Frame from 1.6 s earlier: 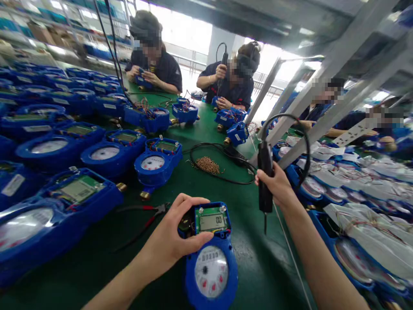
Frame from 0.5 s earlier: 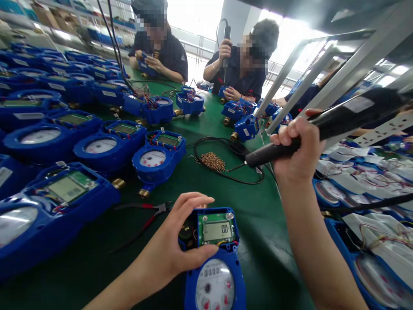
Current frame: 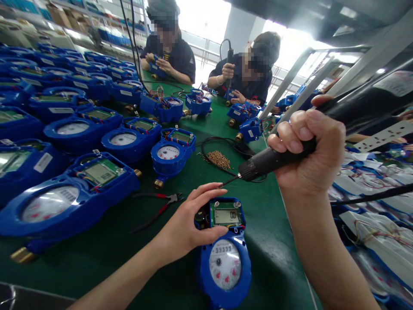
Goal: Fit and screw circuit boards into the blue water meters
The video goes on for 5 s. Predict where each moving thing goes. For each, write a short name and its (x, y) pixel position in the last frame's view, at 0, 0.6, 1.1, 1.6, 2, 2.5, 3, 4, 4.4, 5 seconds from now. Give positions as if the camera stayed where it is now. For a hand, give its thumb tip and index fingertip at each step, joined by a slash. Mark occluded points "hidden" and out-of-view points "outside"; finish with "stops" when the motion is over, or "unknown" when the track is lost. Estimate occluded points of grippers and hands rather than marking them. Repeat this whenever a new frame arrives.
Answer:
black electric screwdriver: (326, 125) (319, 123) (329, 116) (366, 181) (342, 164) (342, 178) (345, 127) (342, 113) (361, 105) (367, 105)
left hand: (227, 228)/(228, 193) (225, 228)/(228, 196) (225, 228)/(229, 198) (227, 226)/(229, 198) (227, 226)/(229, 198) (226, 226)/(229, 198) (226, 227)/(228, 197) (218, 195)/(216, 182) (216, 202)/(210, 207) (217, 208)/(215, 187)
right hand: (305, 110)/(323, 104) (289, 110)/(309, 106) (303, 101)/(320, 122) unknown

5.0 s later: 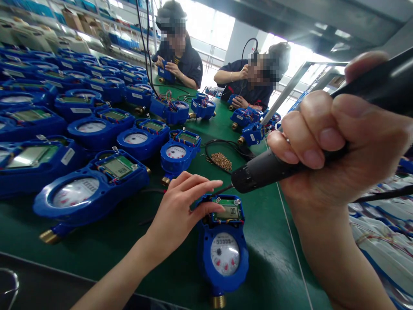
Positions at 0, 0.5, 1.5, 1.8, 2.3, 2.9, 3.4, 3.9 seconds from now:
black electric screwdriver: (336, 121) (295, 122) (284, 121) (282, 121) (270, 117) (362, 110) (258, 197) (269, 204)
left hand: (221, 202)/(220, 184) (225, 225)/(213, 189) (223, 223)/(215, 190) (223, 221)/(215, 190) (223, 220)/(218, 193) (224, 221)/(217, 194) (228, 215)/(213, 191) (230, 215)/(213, 192)
right hand: (306, 72)/(349, 137) (256, 122)/(282, 83) (251, 116)/(274, 85) (245, 125)/(270, 99) (219, 131)/(243, 126) (331, 97)/(347, 120) (247, 191)/(248, 188) (250, 205)/(239, 189)

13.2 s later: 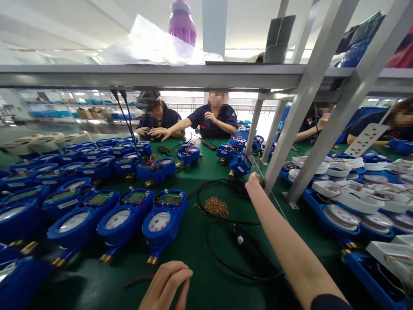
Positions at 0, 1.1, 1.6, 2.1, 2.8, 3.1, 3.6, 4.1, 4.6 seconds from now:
blue water meter with loose wires: (239, 165) (229, 164) (234, 163) outside outside outside outside stops
LCD circuit board in blue tray: hidden (227, 160) (236, 155) outside (199, 281) (201, 279) (204, 281) (211, 266) (233, 287)

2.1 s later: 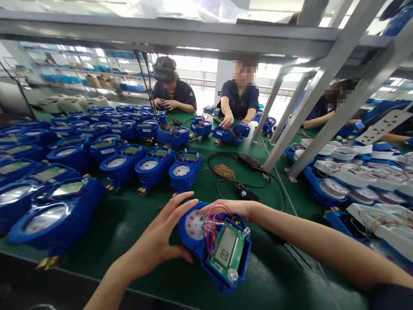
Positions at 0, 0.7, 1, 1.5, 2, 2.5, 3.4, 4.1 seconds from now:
LCD circuit board in blue tray: (227, 247) (216, 205) (216, 205) (224, 195) (227, 191) (243, 203) (237, 210) (237, 212)
left hand: (193, 246)/(195, 202) (207, 259)/(190, 231) (211, 266)/(200, 238) (184, 219)/(186, 213) (224, 198)/(220, 190) (233, 205)/(232, 188) (222, 205)/(219, 209) (221, 209)/(218, 214)

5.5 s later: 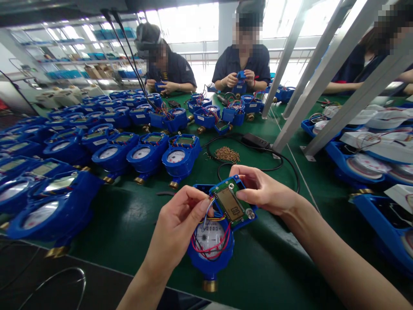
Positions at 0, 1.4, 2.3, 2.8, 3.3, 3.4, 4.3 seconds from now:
LCD circuit board in blue tray: (232, 203) (227, 206) (225, 187) (227, 190) (227, 186) (228, 184) (230, 176)
left hand: (210, 198)/(209, 206) (214, 201)/(222, 186) (206, 194)/(207, 180) (213, 203)/(214, 212) (209, 207)/(211, 214) (210, 205)/(214, 211) (208, 197)/(213, 197)
right hand: (234, 197)/(239, 188) (231, 205)/(223, 191) (213, 201)/(218, 182) (209, 198)/(222, 186) (211, 195)/(222, 181) (214, 193)/(224, 179) (216, 189)/(225, 175)

